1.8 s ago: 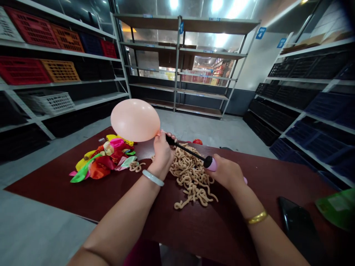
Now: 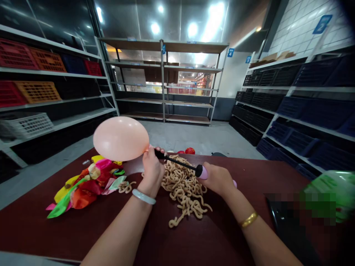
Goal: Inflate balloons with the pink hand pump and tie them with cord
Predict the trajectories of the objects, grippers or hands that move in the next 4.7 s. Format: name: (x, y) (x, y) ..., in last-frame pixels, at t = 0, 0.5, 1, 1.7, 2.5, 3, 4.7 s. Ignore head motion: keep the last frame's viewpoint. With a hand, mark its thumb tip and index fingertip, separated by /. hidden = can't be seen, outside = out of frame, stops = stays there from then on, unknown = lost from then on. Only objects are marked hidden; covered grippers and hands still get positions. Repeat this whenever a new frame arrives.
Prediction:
peach balloon: (121, 139) (154, 141) (116, 144) (143, 145) (148, 130) (158, 125) (196, 145)
pink hand pump: (209, 175) (203, 179) (208, 176) (201, 179) (216, 173) (219, 176) (233, 189)
left hand: (153, 143)/(153, 149) (180, 157)/(182, 163) (151, 145)/(152, 151) (177, 155)/(178, 160) (167, 151)/(167, 156) (163, 150)/(161, 154) (200, 167)/(197, 170)
right hand: (199, 177)/(204, 172) (193, 181)/(197, 174) (198, 178)/(203, 175) (191, 181)/(188, 165) (208, 173)/(210, 164) (208, 173)/(208, 166) (204, 164)/(204, 166)

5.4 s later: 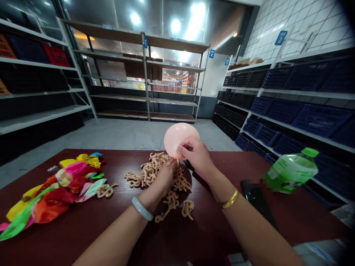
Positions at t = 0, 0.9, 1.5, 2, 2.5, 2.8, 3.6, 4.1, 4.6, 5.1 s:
peach balloon: (181, 139) (169, 132) (171, 134) (174, 135) (173, 136) (173, 134) (175, 132) stops
left hand: (182, 160)/(177, 167) (170, 157)/(166, 160) (170, 159)/(172, 160) (171, 159)/(174, 162) (170, 163)/(173, 164) (175, 159)/(178, 161) (172, 160)/(175, 160) (176, 159)/(178, 162) (176, 157)/(179, 160) (176, 159)/(178, 163)
right hand: (178, 147)/(178, 147) (167, 158)/(164, 157) (172, 161)/(172, 163) (178, 159)/(175, 158) (178, 159)/(176, 160) (181, 157)/(179, 158) (177, 157)/(174, 156) (182, 157)/(180, 157) stops

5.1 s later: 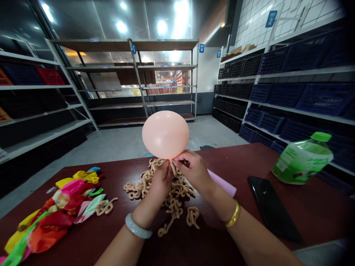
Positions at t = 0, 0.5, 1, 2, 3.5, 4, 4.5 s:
peach balloon: (165, 134) (164, 134) (168, 132) (176, 141) (153, 157) hidden hidden
left hand: (173, 165)/(175, 168) (173, 163)/(175, 166) (172, 163)/(176, 167) (188, 169)/(183, 182) (161, 159)/(164, 162) unknown
right hand: (176, 161)/(175, 163) (174, 162)/(175, 164) (174, 160)/(178, 160) (184, 152)/(182, 152) (148, 141)/(151, 139) unknown

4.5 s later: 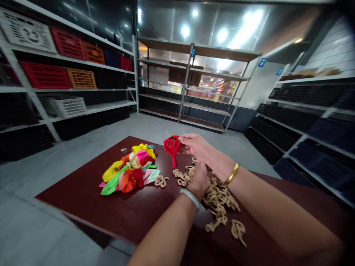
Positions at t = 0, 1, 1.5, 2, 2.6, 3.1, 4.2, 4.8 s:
pink hand pump: hidden (249, 198) (230, 188) (230, 190) (233, 192) (230, 195) (221, 201) (223, 193)
red Hello Kitty balloon: (172, 147) (218, 157) (203, 155) (213, 157) (219, 155) (221, 157) (206, 157) (177, 141)
left hand: (206, 153)/(212, 154) (214, 153)/(217, 156) (201, 150)/(205, 153) (217, 154)/(219, 158) (221, 154)/(229, 156) (229, 158)/(231, 161) (216, 153)/(214, 160) (193, 143)/(191, 149)
right hand: (178, 141)/(177, 142) (241, 178)/(245, 173) (236, 190)/(237, 184) (234, 192)/(236, 186) (237, 191)/(234, 182) (234, 193)/(230, 180) (226, 199)/(221, 183) (230, 200)/(230, 187)

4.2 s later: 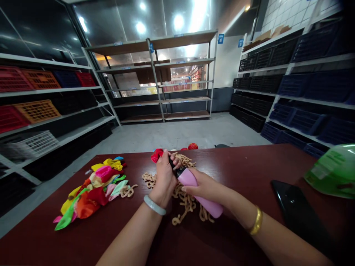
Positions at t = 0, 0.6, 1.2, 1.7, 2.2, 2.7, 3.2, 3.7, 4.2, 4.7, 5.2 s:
pink hand pump: (196, 189) (199, 180) (195, 181) (200, 179) (196, 178) (203, 172) (201, 176) (206, 171) (206, 174) (207, 171) (204, 174)
red Hello Kitty balloon: (157, 155) (119, 149) (126, 144) (134, 147) (129, 143) (118, 152) (146, 145) (112, 143) (146, 149) (113, 143) (145, 146)
left hand: (166, 147)/(168, 155) (142, 145)/(142, 152) (150, 144)/(148, 151) (160, 147)/(158, 154) (159, 146)/(156, 153) (149, 145)/(148, 152) (175, 151)/(177, 159) (146, 144)/(143, 150) (181, 153)/(182, 160) (148, 143)/(146, 149) (180, 153)/(182, 160)
right hand: (184, 190)/(183, 174) (193, 187)/(194, 174) (189, 190)/(189, 174) (197, 184)/(197, 172) (191, 184)/(192, 171) (200, 177)/(201, 168) (194, 178)/(194, 167) (196, 176)/(202, 167) (195, 176)/(199, 168) (199, 175)/(203, 166) (195, 178)/(199, 169)

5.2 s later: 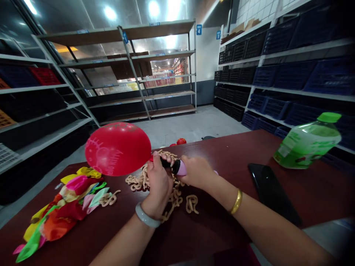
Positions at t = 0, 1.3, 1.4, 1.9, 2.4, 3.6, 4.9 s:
pink hand pump: (188, 169) (187, 170) (189, 169) (193, 166) (187, 169) (192, 165) (196, 164)
red Hello Kitty balloon: (118, 149) (117, 149) (110, 142) (95, 158) (114, 150) (93, 150) (85, 159)
left hand: (160, 151)/(163, 159) (154, 151)/(159, 158) (147, 149)/(150, 156) (140, 149)/(142, 156) (153, 150)/(155, 156) (137, 148)/(139, 154) (129, 150)/(130, 155)
right hand: (179, 174)/(183, 164) (178, 174)/(182, 166) (178, 173)/(183, 166) (183, 172)/(188, 165) (178, 174)/(183, 166) (180, 172)/(187, 162) (186, 172)/(191, 164)

